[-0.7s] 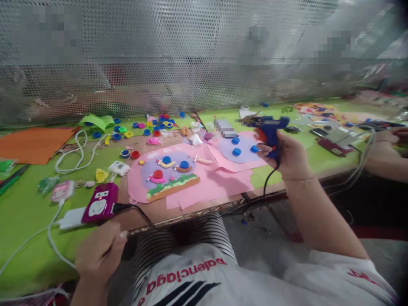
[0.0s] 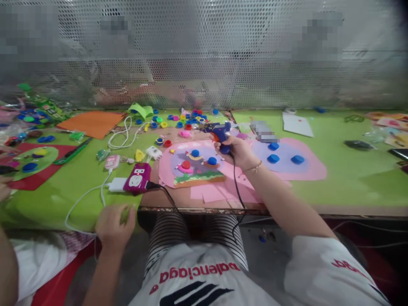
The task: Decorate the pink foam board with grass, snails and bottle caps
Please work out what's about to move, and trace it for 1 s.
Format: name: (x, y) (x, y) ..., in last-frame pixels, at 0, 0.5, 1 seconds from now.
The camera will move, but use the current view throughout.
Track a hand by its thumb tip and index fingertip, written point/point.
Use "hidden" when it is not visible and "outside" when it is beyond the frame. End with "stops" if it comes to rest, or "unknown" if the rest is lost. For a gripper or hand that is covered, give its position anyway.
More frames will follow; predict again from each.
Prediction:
blue hot glue gun: (219, 133) (218, 141) (215, 142)
left hand: (133, 206)/(131, 207) (140, 190)/(127, 179) (141, 191)/(131, 175)
right hand: (225, 146)/(222, 136) (219, 147)/(219, 145) (218, 148)/(215, 151)

